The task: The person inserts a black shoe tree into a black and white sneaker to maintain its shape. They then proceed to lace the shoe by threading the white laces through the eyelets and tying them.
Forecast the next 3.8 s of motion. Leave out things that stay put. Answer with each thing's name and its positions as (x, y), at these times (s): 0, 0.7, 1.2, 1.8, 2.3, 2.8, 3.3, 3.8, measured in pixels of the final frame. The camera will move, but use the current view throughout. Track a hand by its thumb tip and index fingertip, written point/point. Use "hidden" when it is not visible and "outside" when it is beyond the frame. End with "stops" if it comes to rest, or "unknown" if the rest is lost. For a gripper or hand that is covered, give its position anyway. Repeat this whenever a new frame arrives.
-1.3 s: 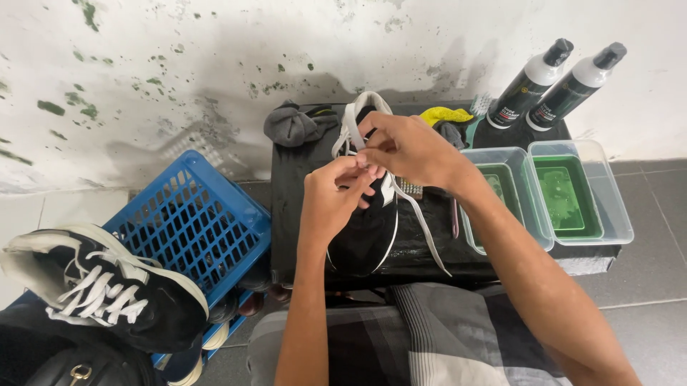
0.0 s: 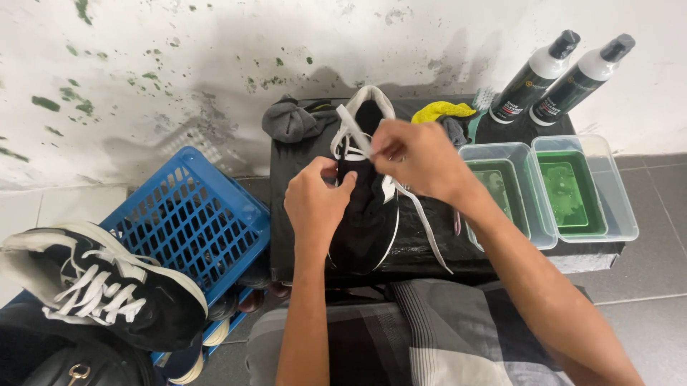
white shoelace: (359, 139) (379, 134) (376, 147) (357, 143) (368, 148) stops
left hand: (350, 179)/(334, 172) (341, 168)/(337, 173) (367, 163)/(370, 162) (355, 167)/(356, 158) (360, 171)/(367, 175) (367, 171)/(368, 164) (368, 176)/(366, 174) (368, 171)/(368, 176)
right hand: (377, 163)/(375, 150) (505, 82)/(524, 79) (386, 167)/(371, 161) (393, 175)/(389, 166) (392, 191)/(392, 180) (391, 186)/(391, 178) (390, 184)/(391, 175) (385, 185)/(385, 174)

